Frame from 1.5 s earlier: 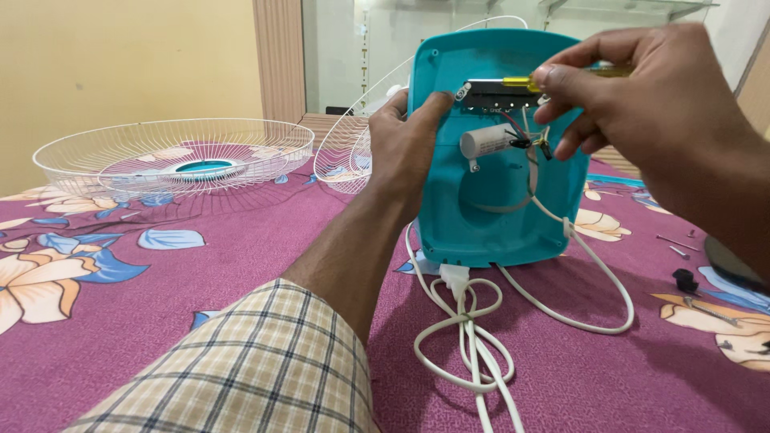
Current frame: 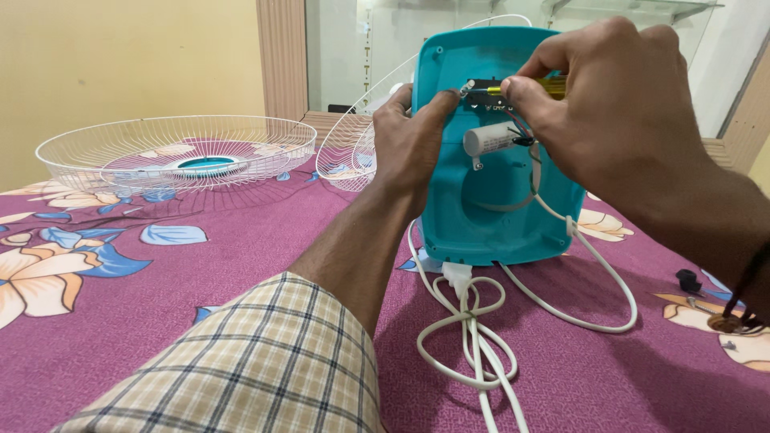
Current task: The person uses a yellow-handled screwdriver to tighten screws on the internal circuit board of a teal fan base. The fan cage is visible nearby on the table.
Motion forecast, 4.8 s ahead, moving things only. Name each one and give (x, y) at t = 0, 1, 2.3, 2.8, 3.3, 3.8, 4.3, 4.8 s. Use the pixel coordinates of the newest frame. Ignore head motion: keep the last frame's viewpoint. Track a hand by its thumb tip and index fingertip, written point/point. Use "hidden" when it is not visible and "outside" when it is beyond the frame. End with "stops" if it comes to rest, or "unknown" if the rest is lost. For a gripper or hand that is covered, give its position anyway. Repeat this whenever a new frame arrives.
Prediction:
yellow-handled screwdriver: (529, 89) (556, 59) (540, 89) (532, 96) (518, 100) (540, 109) (548, 82) (545, 85)
right hand: (512, 85)/(524, 83) (559, 59)/(560, 58) (538, 93)/(541, 84) (523, 94)/(532, 87) (523, 95)/(530, 124) (546, 81)/(532, 115) (541, 91)/(539, 72) (536, 94)/(536, 75)

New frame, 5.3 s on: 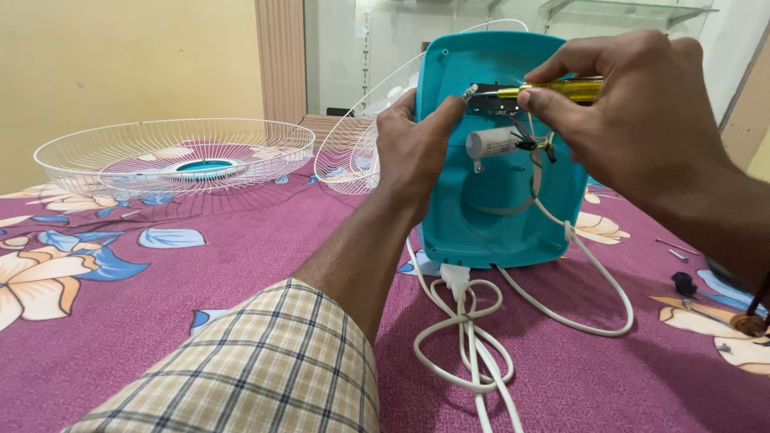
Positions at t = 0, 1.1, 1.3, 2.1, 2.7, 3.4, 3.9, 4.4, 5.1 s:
yellow-handled screwdriver: (537, 91) (524, 109) (540, 115) (544, 90) (542, 93) (538, 88) (522, 99) (537, 117) (545, 93)
left hand: (460, 107)/(450, 98) (461, 101)/(451, 99) (464, 103)/(450, 96) (452, 105)/(448, 99) (454, 105)/(447, 97) (450, 117)/(448, 97) (442, 129)/(438, 88) (454, 109)/(446, 91) (452, 100)/(443, 99)
right hand: (531, 95)/(535, 85) (537, 88)/(524, 133) (535, 89)/(520, 127) (530, 96)/(530, 80) (529, 97)/(529, 84) (527, 85)/(543, 85) (527, 87)/(543, 111) (540, 95)/(533, 129) (538, 102)/(542, 84)

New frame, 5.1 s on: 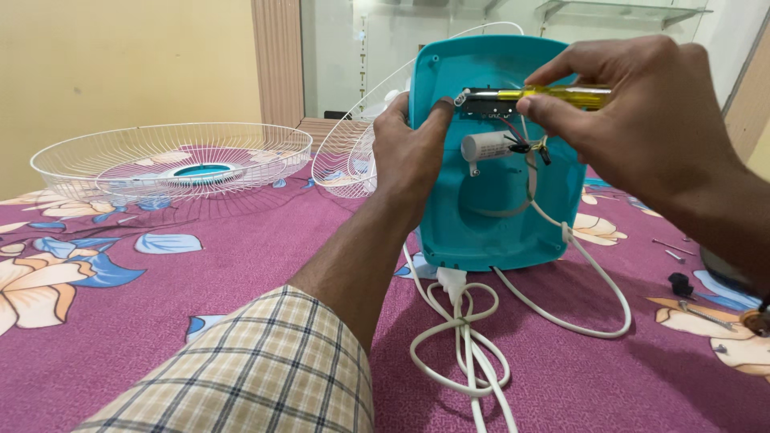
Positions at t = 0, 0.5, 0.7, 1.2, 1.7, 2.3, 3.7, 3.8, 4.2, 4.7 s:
yellow-handled screwdriver: (540, 96) (533, 102) (531, 101) (518, 105) (515, 122) (563, 101) (528, 106) (520, 107) (508, 111) (514, 125)
left hand: (448, 103)/(439, 103) (449, 107)/(439, 103) (448, 111)/(439, 99) (441, 121)/(437, 101) (450, 112)/(439, 103) (453, 107)/(435, 99) (454, 106)/(442, 99) (451, 109)/(440, 102) (446, 115)/(440, 98) (445, 115)/(438, 103)
right hand: (533, 105)/(537, 87) (524, 109)/(527, 92) (522, 102)/(531, 92) (518, 104)/(532, 116) (524, 106)/(505, 148) (571, 84)/(540, 125) (524, 107)/(524, 97) (511, 108)/(517, 103) (511, 100)/(505, 130) (520, 108)/(492, 144)

